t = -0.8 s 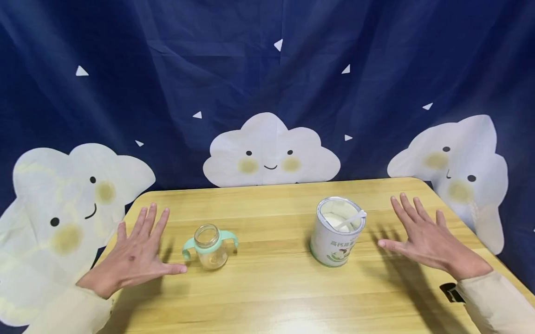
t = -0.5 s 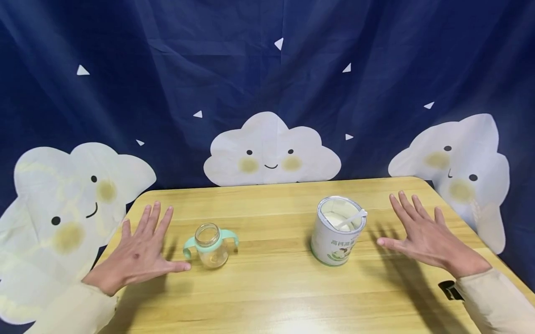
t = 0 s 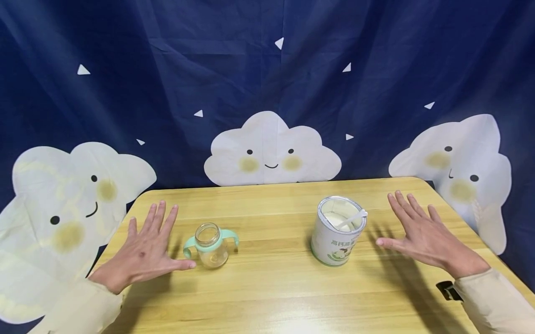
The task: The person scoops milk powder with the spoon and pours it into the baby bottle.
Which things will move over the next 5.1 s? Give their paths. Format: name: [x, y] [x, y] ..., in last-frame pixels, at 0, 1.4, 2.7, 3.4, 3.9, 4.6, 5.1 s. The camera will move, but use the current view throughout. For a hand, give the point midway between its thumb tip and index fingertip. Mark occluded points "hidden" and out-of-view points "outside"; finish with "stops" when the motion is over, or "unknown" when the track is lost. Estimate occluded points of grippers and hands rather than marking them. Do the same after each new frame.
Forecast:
right hand: [385, 217] [381, 211] [376, 207] [372, 211] [372, 212] [366, 213] [364, 214]

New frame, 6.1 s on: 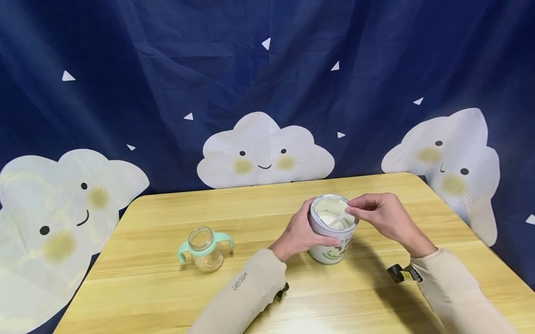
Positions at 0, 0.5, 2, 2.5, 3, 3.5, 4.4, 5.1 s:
white plastic measuring spoon: [340, 217] [338, 217] [339, 220] [343, 209] [346, 211] [348, 210] [351, 203] [345, 199]
left hand: [331, 220] [331, 220] [330, 221] [330, 221] [330, 221] [330, 222] [313, 219] [283, 215]
right hand: [347, 211] [346, 210] [343, 215] [363, 197] [367, 198] [367, 199] [373, 192] [367, 188]

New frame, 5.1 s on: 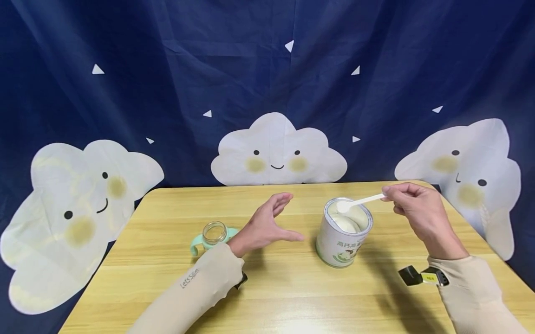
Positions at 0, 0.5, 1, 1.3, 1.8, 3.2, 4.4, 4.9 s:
white plastic measuring spoon: [359, 202] [353, 201] [342, 200] [336, 198] [324, 198] [280, 204] [250, 211] [240, 214]
left hand: [296, 215] [281, 213] [266, 215] [259, 215] [243, 215] [216, 230] [217, 238] [217, 238]
right hand: [383, 192] [376, 191] [365, 189] [360, 187] [347, 187] [300, 191] [269, 198] [259, 203]

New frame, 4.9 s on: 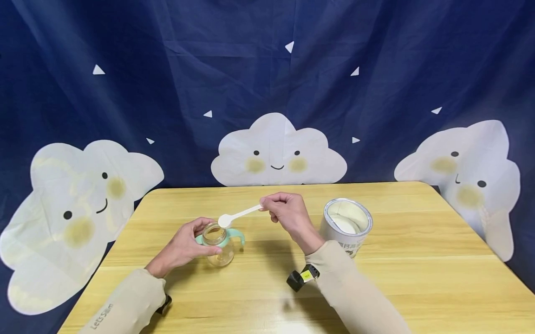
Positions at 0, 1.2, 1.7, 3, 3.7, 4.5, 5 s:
white plastic measuring spoon: [240, 214] [229, 224] [229, 224] [229, 225] [228, 225] [227, 222] [229, 227]
right hand: [258, 203] [245, 211] [247, 214] [246, 215] [246, 222] stops

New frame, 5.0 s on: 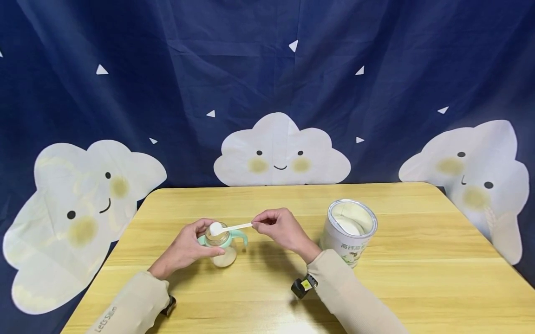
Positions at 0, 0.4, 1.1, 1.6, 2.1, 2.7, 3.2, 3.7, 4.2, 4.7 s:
white plastic measuring spoon: [232, 227] [232, 225] [238, 219] [250, 215] [268, 208] [289, 206] [304, 202] [319, 201] [334, 201] [350, 201]
left hand: [219, 240] [219, 241] [220, 239] [221, 238] [226, 227] [235, 224] [245, 222] [260, 222] [270, 222] [281, 221]
right hand: [250, 227] [251, 224] [259, 216] [271, 209] [290, 203] [313, 201] [328, 198] [343, 196] [359, 197] [376, 197]

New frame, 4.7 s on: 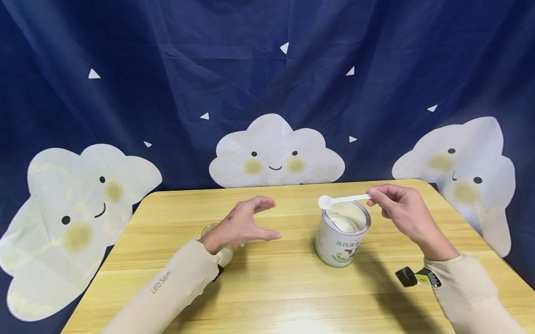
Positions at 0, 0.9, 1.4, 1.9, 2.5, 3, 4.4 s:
white plastic measuring spoon: [344, 199] [359, 206] [359, 208] [357, 210] [354, 215] [349, 216] [352, 213]
left hand: [276, 221] [301, 218] [315, 219] [327, 219] [338, 222] stops
right hand: [368, 194] [384, 201] [383, 202] [377, 207] [368, 214] [358, 209] [369, 200]

